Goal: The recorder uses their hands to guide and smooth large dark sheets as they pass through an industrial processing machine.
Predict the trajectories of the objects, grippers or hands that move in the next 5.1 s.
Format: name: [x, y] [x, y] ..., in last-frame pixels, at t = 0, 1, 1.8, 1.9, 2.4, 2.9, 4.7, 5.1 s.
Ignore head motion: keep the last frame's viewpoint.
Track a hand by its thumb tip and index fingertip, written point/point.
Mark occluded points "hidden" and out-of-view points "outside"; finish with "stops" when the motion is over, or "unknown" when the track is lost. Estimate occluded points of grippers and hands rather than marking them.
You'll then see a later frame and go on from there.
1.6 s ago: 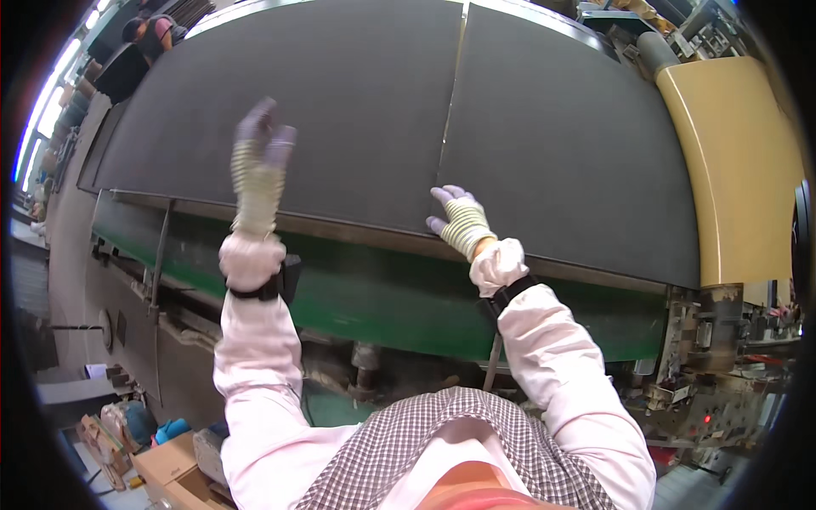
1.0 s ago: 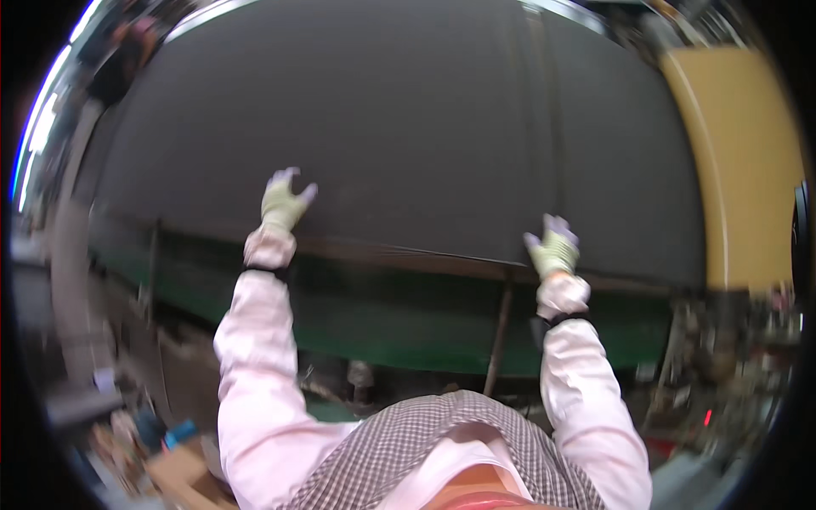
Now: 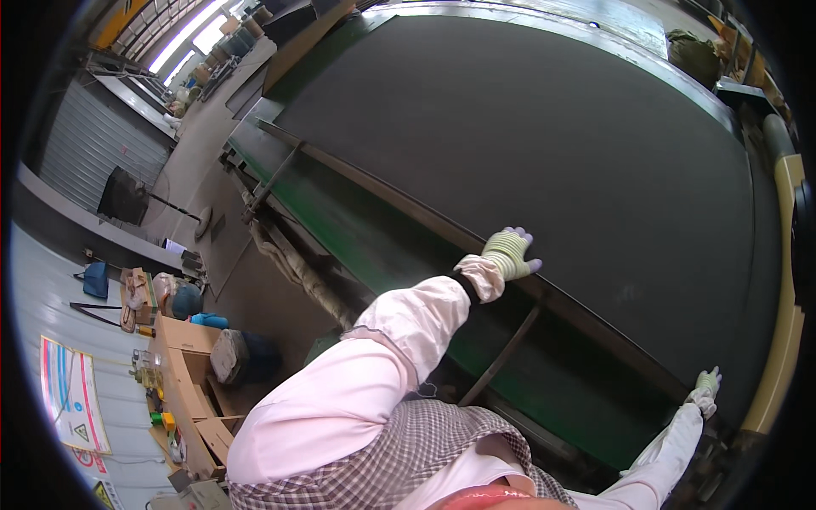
large dark sheet: [561, 159] [556, 170] [560, 166] [639, 182] [639, 182] [639, 182] hidden hidden
large dark sheet: [312, 45] [312, 45] [352, 101] [364, 96] [435, 97] [478, 140] [518, 124] [532, 139]
left hand: [538, 265]/[525, 242] [439, 312]/[435, 290] [434, 192]/[416, 161] [450, 200]/[429, 163] [445, 190]/[430, 172] [437, 187]/[425, 170] [449, 203]/[441, 189] [464, 248]/[469, 220]
right hand: [703, 375]/[716, 369] [666, 319]/[674, 325] [603, 301]/[617, 290] [584, 276]/[596, 261] [516, 237]/[545, 219] [616, 311]/[637, 290] [634, 313]/[644, 304] [510, 229]/[516, 221]

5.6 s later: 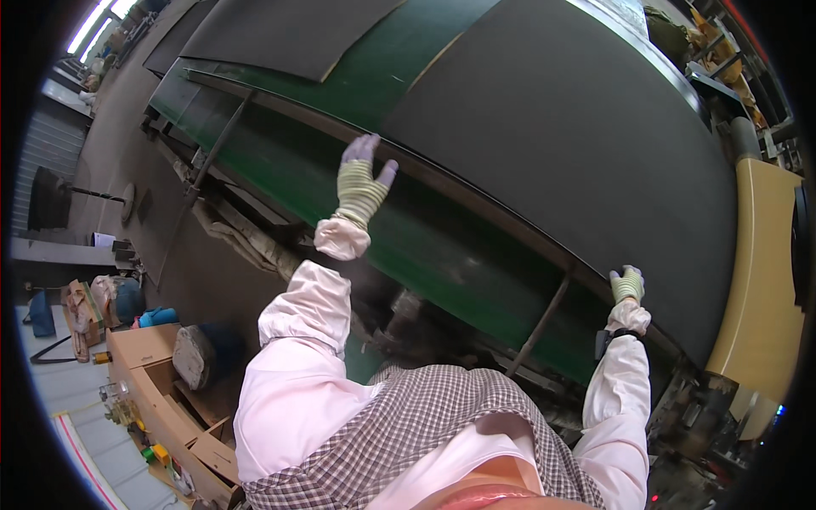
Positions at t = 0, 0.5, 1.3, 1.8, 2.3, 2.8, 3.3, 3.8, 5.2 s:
large dark sheet: [593, 140] [709, 256] [709, 256] [709, 256] [709, 256] hidden hidden hidden hidden
large dark sheet: [287, 32] [392, 67] [476, 82] [523, 126] [562, 134] [599, 157] [569, 127] [678, 209] [678, 209]
large dark sheet: hidden hidden hidden hidden hidden outside outside outside [465, 87]
left hand: [392, 164]/[376, 136] [415, 137]/[408, 115] [455, 151]/[441, 137] [475, 171]/[460, 149] [506, 211]/[494, 186] [615, 285]/[607, 264] [530, 222]/[515, 208] [390, 118]/[364, 94] [411, 120]/[389, 99]
right hand: [611, 275]/[625, 269] [494, 187]/[506, 164] [599, 263]/[611, 245] [654, 306]/[661, 287] [652, 308]/[663, 306] [635, 320]/[650, 309] [610, 334]/[625, 320] [586, 316]/[600, 298] [590, 256]/[601, 229]

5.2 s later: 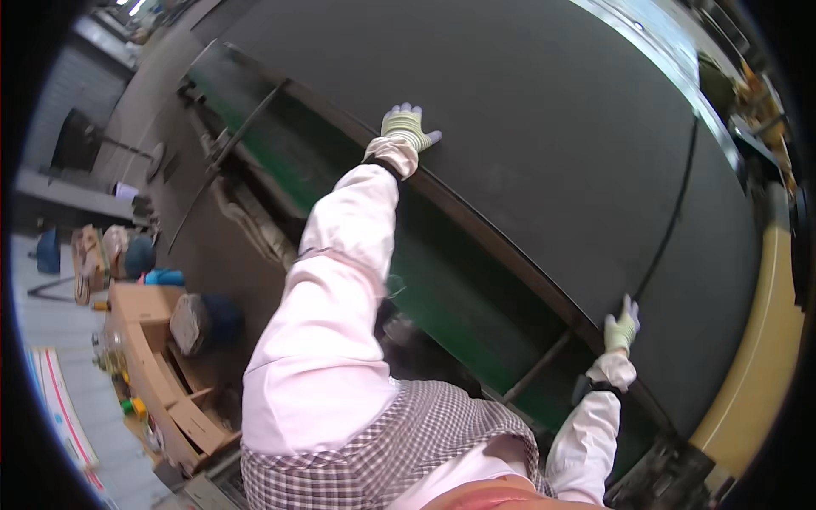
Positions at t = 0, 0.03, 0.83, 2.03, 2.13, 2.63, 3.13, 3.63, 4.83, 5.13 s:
large dark sheet: [510, 127] [504, 131] [576, 174] [640, 238] stops
large dark sheet: hidden hidden hidden [336, 104] [336, 104] [336, 104] [420, 93] [504, 107] [575, 149] [577, 150]
left hand: [448, 147]/[428, 120] [442, 148]/[422, 123] [463, 201]/[447, 180] [504, 348]/[508, 320] [474, 331]/[470, 304] [430, 216]/[410, 185] [493, 204]/[463, 160] [441, 157]/[426, 138] [480, 222]/[466, 206] [510, 245]/[497, 221]
right hand: [607, 311]/[624, 285] [614, 320]/[630, 294] [646, 348]/[660, 329] [614, 382]/[628, 368] [605, 374]/[617, 359] [581, 356]/[590, 336] [535, 259]/[541, 234] [560, 271]/[584, 247] [644, 354]/[658, 337] [648, 364]/[663, 353]

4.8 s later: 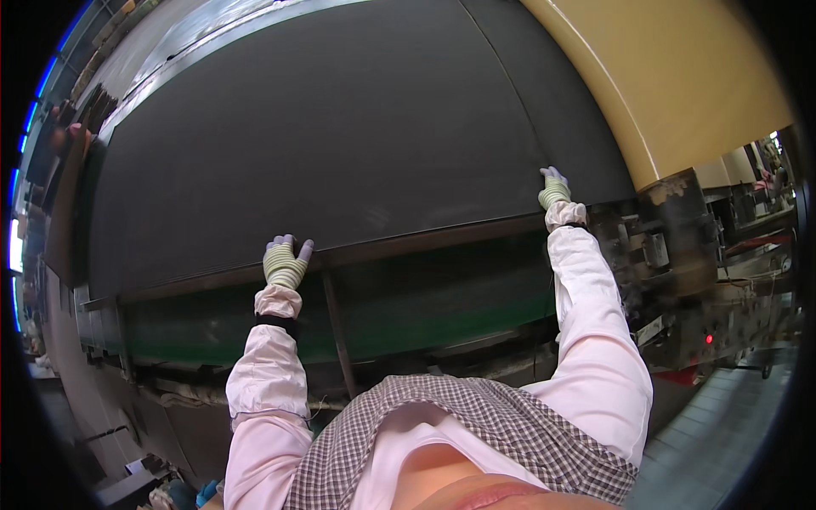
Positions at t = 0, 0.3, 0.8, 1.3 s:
left hand: [307, 247]/[291, 246] [334, 241]/[314, 235] [448, 257]/[434, 227] [299, 356]/[279, 339]
right hand: [543, 193]/[539, 170] [553, 196]/[556, 175] [513, 232]/[512, 205] [442, 270]/[434, 246]

